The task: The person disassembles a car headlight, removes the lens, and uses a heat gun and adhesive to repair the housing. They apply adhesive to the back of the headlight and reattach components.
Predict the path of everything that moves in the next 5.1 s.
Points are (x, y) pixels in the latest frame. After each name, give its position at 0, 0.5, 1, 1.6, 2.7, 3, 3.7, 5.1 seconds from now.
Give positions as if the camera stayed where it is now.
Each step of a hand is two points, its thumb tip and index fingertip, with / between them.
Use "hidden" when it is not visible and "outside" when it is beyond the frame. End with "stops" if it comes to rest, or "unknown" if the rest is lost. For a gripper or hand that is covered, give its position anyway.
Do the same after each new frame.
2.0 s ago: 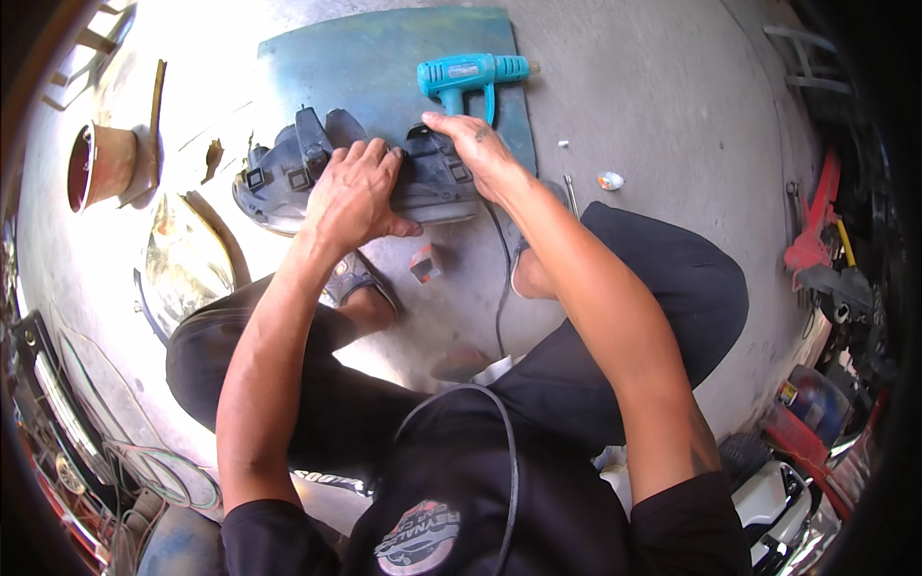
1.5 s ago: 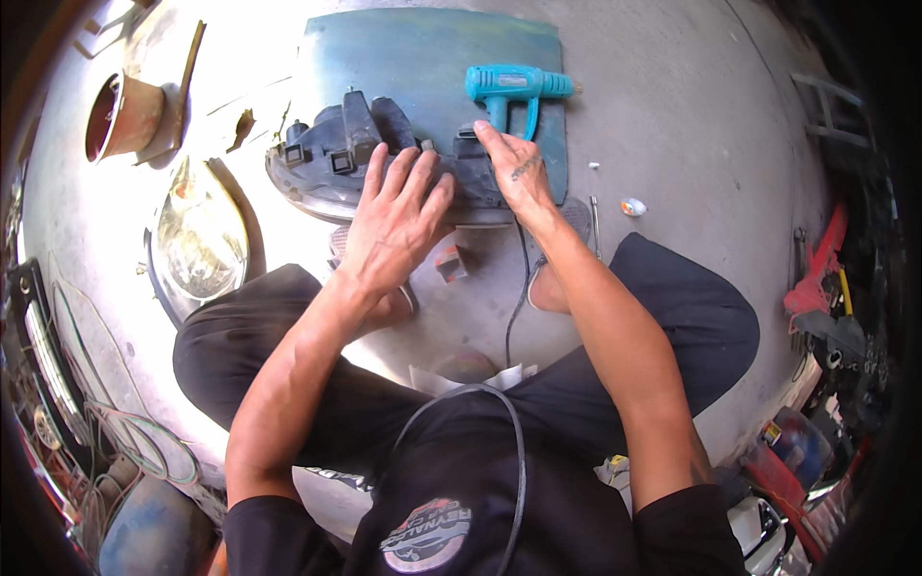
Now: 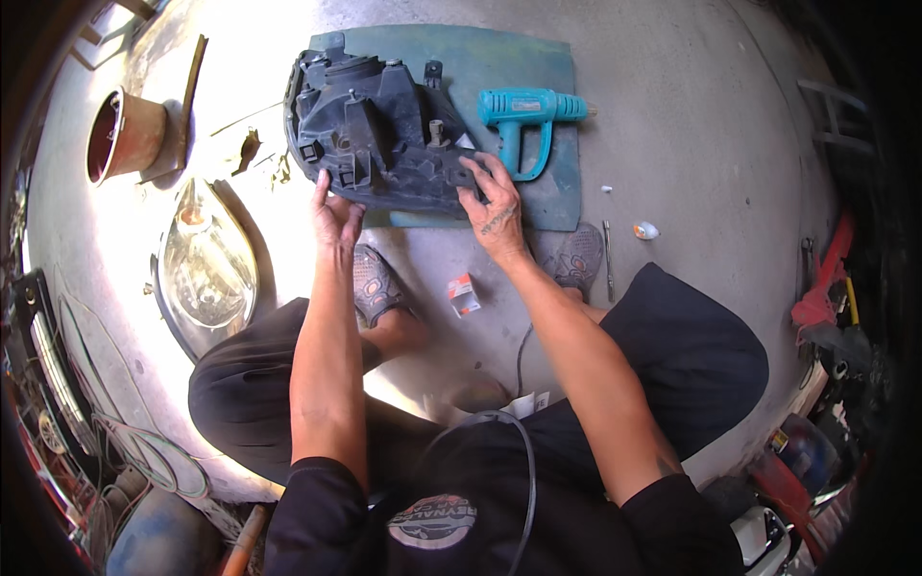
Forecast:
left hand: (320, 172)/(340, 161) (334, 237)/(342, 237) (410, 242)/(415, 244) (398, 250)/(402, 253) (397, 255)/(395, 253) (395, 254)/(394, 250) (395, 251)/(391, 249) (398, 243)/(392, 245)
right hand: (465, 192)/(465, 160) (441, 245)/(442, 202) (437, 269)/(432, 224) (441, 260)/(442, 227) (445, 251)/(443, 224) (445, 249)/(442, 222) (442, 246)/(436, 222) (428, 271)/(424, 227)

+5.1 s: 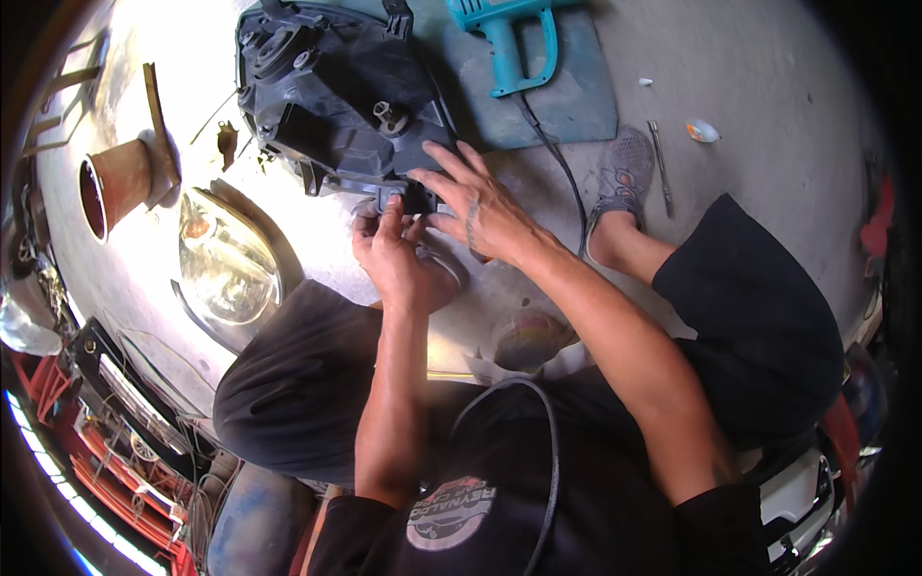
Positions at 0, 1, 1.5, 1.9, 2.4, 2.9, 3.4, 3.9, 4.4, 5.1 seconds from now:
left hand: (391, 200)/(385, 203) (373, 202)/(380, 203) (378, 208)/(379, 210) (380, 204)/(382, 208) (396, 208)/(382, 200) (397, 208)/(382, 198) stops
right hand: (435, 222)/(416, 174) (430, 234)/(418, 191) (431, 235)/(419, 192) (433, 234)/(417, 192) (435, 232)/(419, 193) (440, 230)/(419, 201) (440, 229)/(419, 199) (436, 227)/(403, 197) stops

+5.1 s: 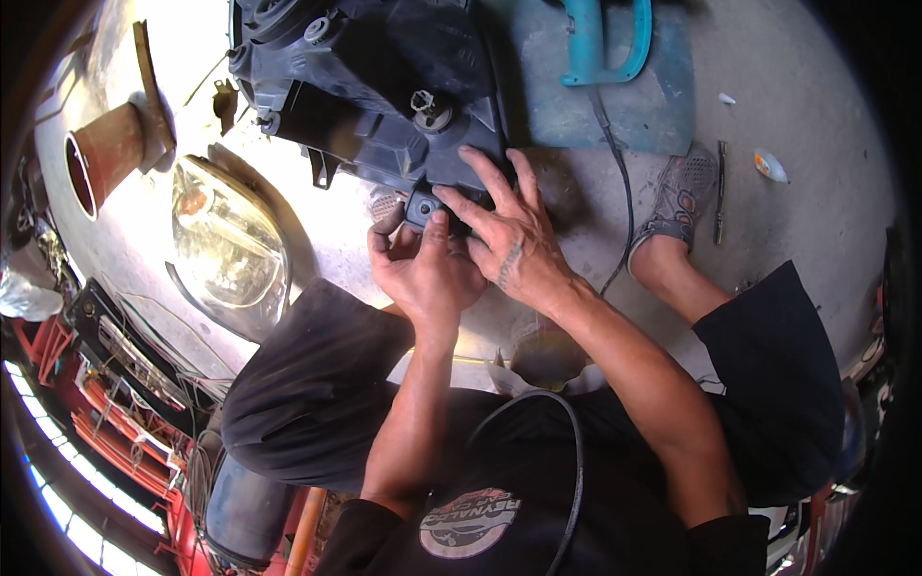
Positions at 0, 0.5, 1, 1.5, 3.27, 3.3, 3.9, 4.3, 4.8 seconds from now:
black plastic headlight housing: (370, 84) (370, 82) (371, 82) (374, 83) (372, 65) (372, 66) (377, 88) (379, 94) (377, 101)
small white and orange glue bottle: (769, 166) (769, 166) (769, 166) (769, 166) (749, 154) (749, 154) (639, 89) (458, 162) (449, 160)
left hand: (435, 216)/(407, 204) (437, 213)/(411, 204) (438, 213)/(411, 206) (441, 208)/(413, 203) (423, 203)/(395, 196) (422, 204)/(394, 197) (447, 201)/(410, 194) (451, 201)/(414, 192) (455, 199)/(419, 190)
right hand: (481, 237)/(441, 191) (476, 232)/(445, 187) (478, 236)/(448, 189) (484, 233)/(452, 186) (748, 165)/(767, 168) (748, 161)/(766, 164) (641, 113)/(656, 78) (491, 163)/(457, 149) (488, 163)/(444, 148)

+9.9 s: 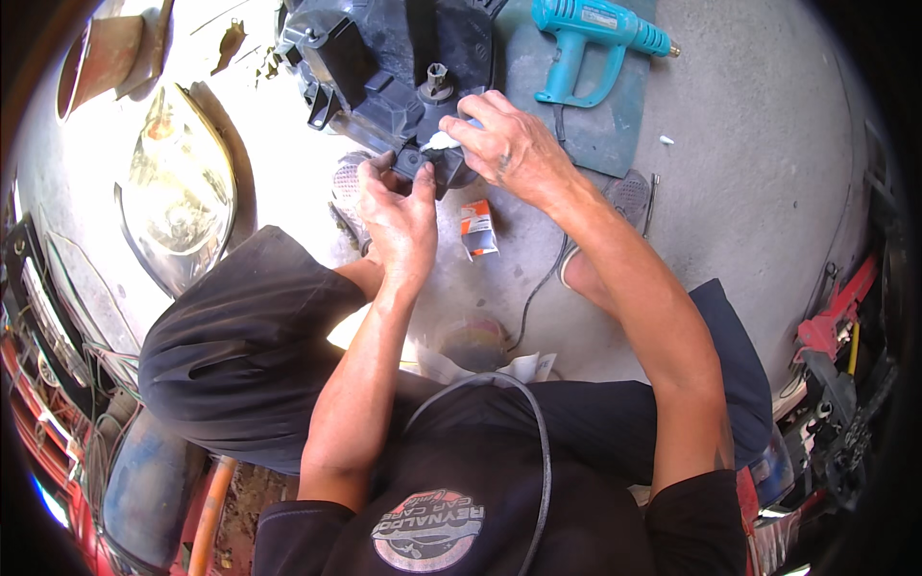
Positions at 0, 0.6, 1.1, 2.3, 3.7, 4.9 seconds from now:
black plastic headlight housing: (392, 63) (394, 62) (398, 58) (401, 38) (407, 61) (385, 57)
small white and orange glue bottle: (447, 138) (452, 140) (490, 116) (692, 138) stops
left hand: (424, 168)/(390, 156) (425, 169)/(392, 156) (424, 169)/(388, 156) (398, 167)/(371, 160) (425, 171)/(391, 162) (439, 158)/(410, 149)
right hand: (473, 149)/(448, 125) (480, 149)/(455, 125) (498, 129)/(493, 97) (696, 244)/(706, 245) (693, 236)/(692, 239) (427, 145)/(421, 133)

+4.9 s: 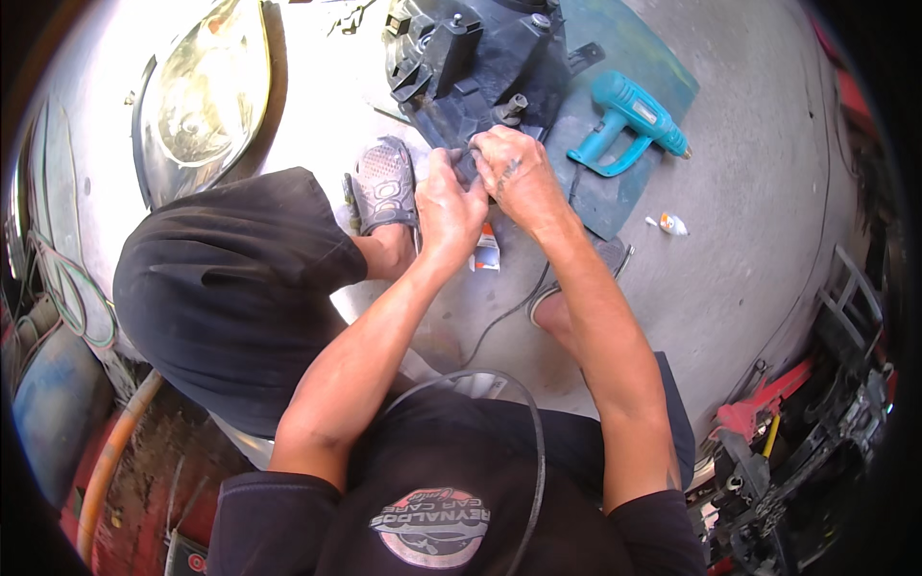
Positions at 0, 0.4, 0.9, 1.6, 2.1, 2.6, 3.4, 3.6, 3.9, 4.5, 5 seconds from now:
right hand: (479, 158)/(476, 146) (480, 155)/(478, 144) (489, 155)/(486, 150) (495, 160)/(493, 155) (491, 161)/(488, 154) (497, 165)/(494, 157) (479, 150)/(480, 146) (487, 155)/(486, 148) (495, 163)/(494, 158) (500, 164)/(497, 155) (536, 220)/(535, 214)

